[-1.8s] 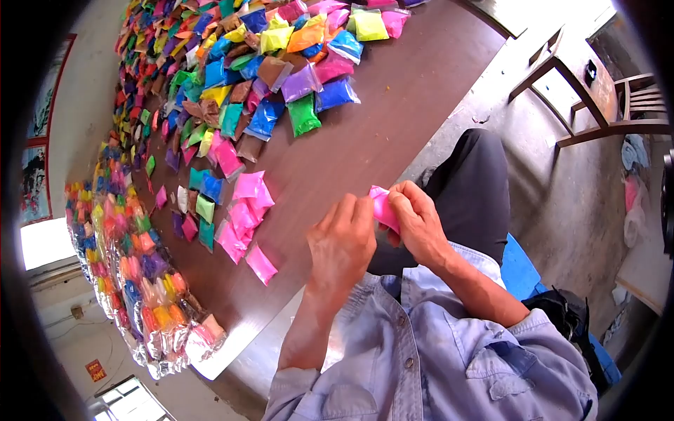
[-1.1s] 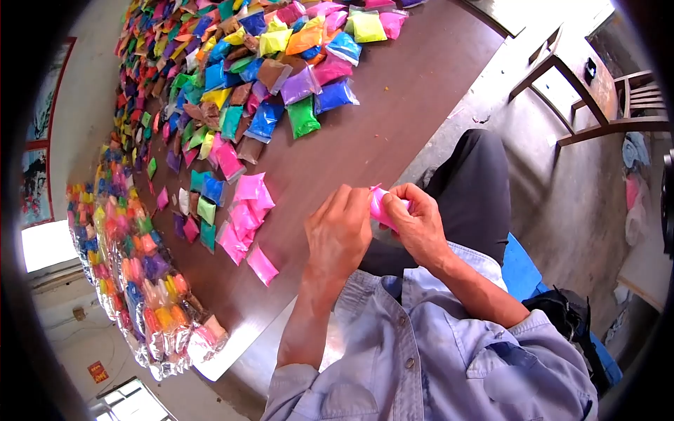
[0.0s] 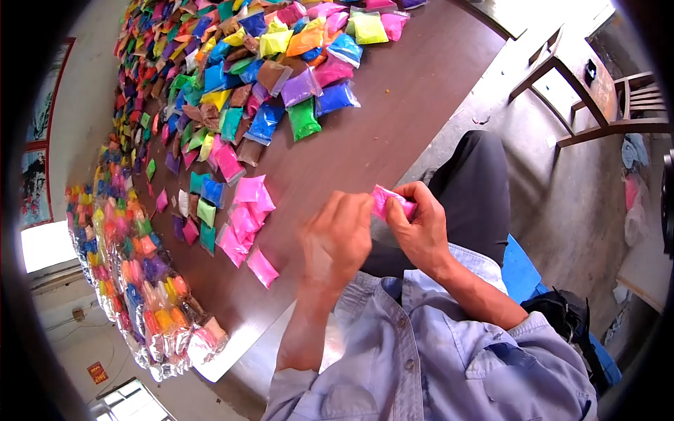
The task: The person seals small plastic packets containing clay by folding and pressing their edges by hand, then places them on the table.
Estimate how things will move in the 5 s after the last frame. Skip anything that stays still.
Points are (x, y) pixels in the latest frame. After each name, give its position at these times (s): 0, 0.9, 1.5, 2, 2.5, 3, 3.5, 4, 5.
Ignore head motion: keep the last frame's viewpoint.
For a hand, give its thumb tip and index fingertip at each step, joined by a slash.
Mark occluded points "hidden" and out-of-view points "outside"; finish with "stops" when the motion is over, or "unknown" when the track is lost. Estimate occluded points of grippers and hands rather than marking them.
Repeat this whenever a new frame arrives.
pink clay packet: (391, 204) (381, 218) (385, 211) (391, 206) (400, 212) (407, 234) (395, 226) (396, 202) (393, 203)
pink plastic clay knife: hidden hidden (361, 204) (368, 194) (364, 199) (346, 209) (373, 218) (369, 208) (372, 203)
left hand: (366, 202)/(363, 202) (355, 211)/(350, 213) (353, 212)/(350, 211) (361, 206)/(359, 202) (356, 208)/(353, 206) (342, 218)/(338, 217) (365, 224)/(363, 219) (362, 217)/(360, 213) (368, 209)/(365, 204)
right hand: (387, 202)/(393, 199) (374, 216)/(383, 210) (380, 211)/(389, 199) (391, 206)/(394, 194) (402, 201)/(406, 182) (403, 212)/(398, 189) (385, 224)/(393, 213) (385, 210)/(396, 199) (382, 201)/(390, 199)

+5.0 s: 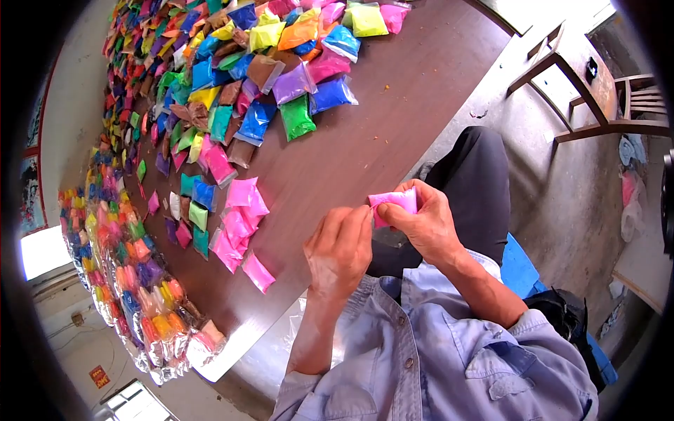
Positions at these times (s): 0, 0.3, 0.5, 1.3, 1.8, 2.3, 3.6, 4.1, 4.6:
pink clay packet: (393, 206) (393, 206) (393, 205) (393, 204) (392, 205) (393, 206) (397, 206) (409, 191) (401, 199)
pink plastic clay knife: (372, 207) hidden hidden hidden hidden hidden (366, 202) (351, 205) (349, 176)
left hand: (367, 215)/(364, 209) (368, 212)/(366, 207) (369, 210)/(366, 208) (369, 210)/(370, 206) (370, 212)/(370, 208) (366, 208)/(365, 209) (359, 218)/(358, 213) (347, 216)/(339, 213) (349, 190)/(344, 188)
right hand: (382, 206)/(390, 202) (383, 204)/(390, 203) (382, 202)/(389, 204) (382, 199)/(389, 203) (380, 199)/(390, 201) (380, 199)/(391, 201) (387, 198)/(394, 202) (400, 197)/(411, 184) (395, 206)/(408, 198)

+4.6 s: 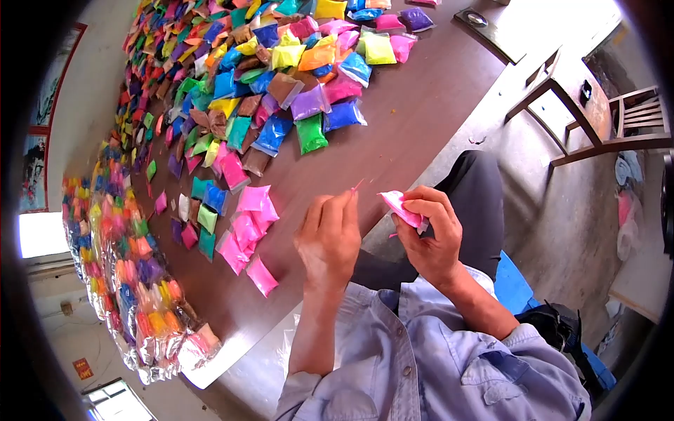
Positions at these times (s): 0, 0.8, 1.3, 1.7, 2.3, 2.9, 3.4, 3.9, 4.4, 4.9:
pink clay packet: (402, 208) (402, 203) (400, 203) (400, 206) (374, 205) (358, 182) (346, 176) (345, 164) (309, 169) (302, 207)
pink plastic clay knife: (357, 186) (365, 193) (375, 202) (368, 210) (248, 310) (237, 365) (273, 363) (340, 369) (374, 368) (380, 377)
left hand: (356, 199)/(352, 196) (358, 207)/(356, 205) (365, 211)/(369, 215) (356, 219)/(360, 224) (241, 321)/(245, 324) (237, 368)/(243, 367) (271, 367)/(277, 367) (340, 371)/(344, 373) (370, 372)/(375, 373) (374, 376)/(380, 381)
right hand: (396, 215)/(408, 206) (397, 213)/(403, 196) (393, 216)/(400, 198) (393, 218)/(400, 200) (377, 212)/(379, 196) (363, 188)/(364, 169) (351, 180)/(352, 164) (347, 168)/(348, 152) (312, 178)/(312, 156) (313, 207)/(301, 198)

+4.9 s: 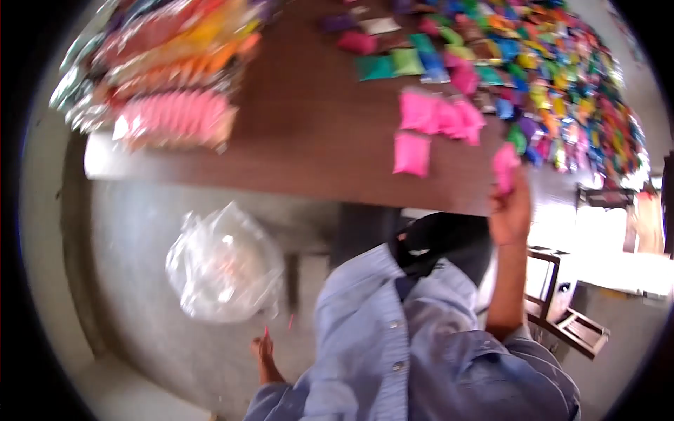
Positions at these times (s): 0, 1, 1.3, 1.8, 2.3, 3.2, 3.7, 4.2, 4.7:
pink clay packet: (505, 166) (486, 179) (485, 178) (496, 196) (487, 193) (490, 190) (498, 186) (493, 192) (491, 195)
pink plastic clay knife: (266, 333) (308, 161) (310, 144) (305, 158) stops
left hand: (263, 327)/(265, 337) (308, 172)/(302, 176) (309, 152)/(304, 145) (495, 199)/(499, 182) (494, 181)/(484, 183) (496, 176)/(487, 184) (499, 180)/(488, 183) (489, 177)/(481, 185) (487, 180)/(479, 184)
right hand: (520, 177)/(512, 163) (493, 189)/(486, 182) (492, 188)/(489, 175) (492, 203)/(495, 189) (495, 190)/(491, 190) (498, 182)/(495, 183) (507, 184)/(503, 186) (502, 186)/(500, 186) (503, 188)/(501, 181)

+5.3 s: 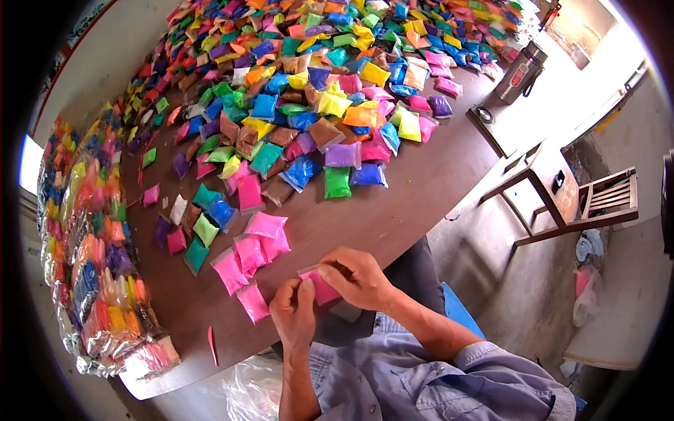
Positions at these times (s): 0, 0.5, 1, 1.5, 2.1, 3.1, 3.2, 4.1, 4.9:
pink clay packet: (320, 285) (319, 281) (319, 274) (319, 286) (285, 293) (253, 303) stops
left hand: (307, 282)/(307, 285) (307, 282)/(306, 283) (310, 280)/(311, 281) (304, 280)/(307, 287) (227, 326)/(223, 326) (235, 322)/(236, 321) (231, 322)/(234, 320) (229, 323)/(234, 320) (222, 323)/(232, 320)
right hand: (323, 272)/(323, 267) (319, 276)/(323, 269) (320, 273)/(324, 270) (319, 276)/(318, 272) (279, 285)/(281, 277) (247, 292)/(259, 291) (249, 292)/(258, 290) (259, 297)/(262, 294) (383, 186)/(384, 182)

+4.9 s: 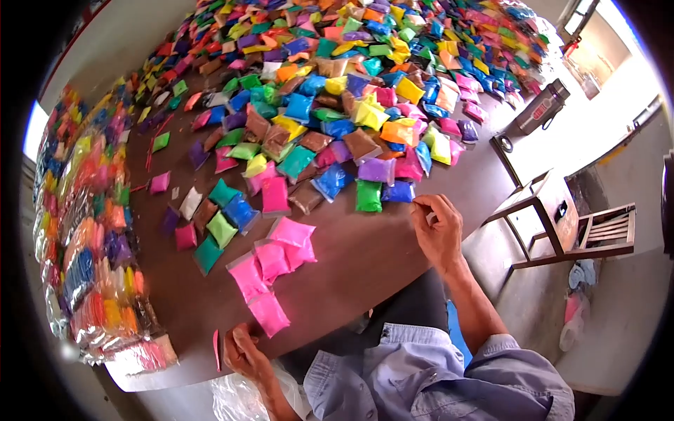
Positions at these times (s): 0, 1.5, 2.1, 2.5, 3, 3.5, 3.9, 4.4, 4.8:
pink clay packet: hidden (385, 138) (389, 145) (396, 149) (392, 172) (364, 229) (343, 261) stops
darker pink clay packet: (409, 167) (397, 151) (401, 159) (407, 160) (401, 187) (382, 240) (372, 262) (379, 249) (379, 249)
blue clay packet: (423, 158) (411, 139) (414, 146) hidden hidden hidden (378, 242) (391, 237) (394, 164)
right hand: (416, 206)/(418, 202) (412, 138)/(413, 144) (409, 143)/(404, 147) (412, 147)/(406, 149) (409, 169)/(404, 165) (387, 222)/(385, 227) (370, 248)/(385, 251) (387, 229)/(404, 233) (406, 166)/(411, 158)

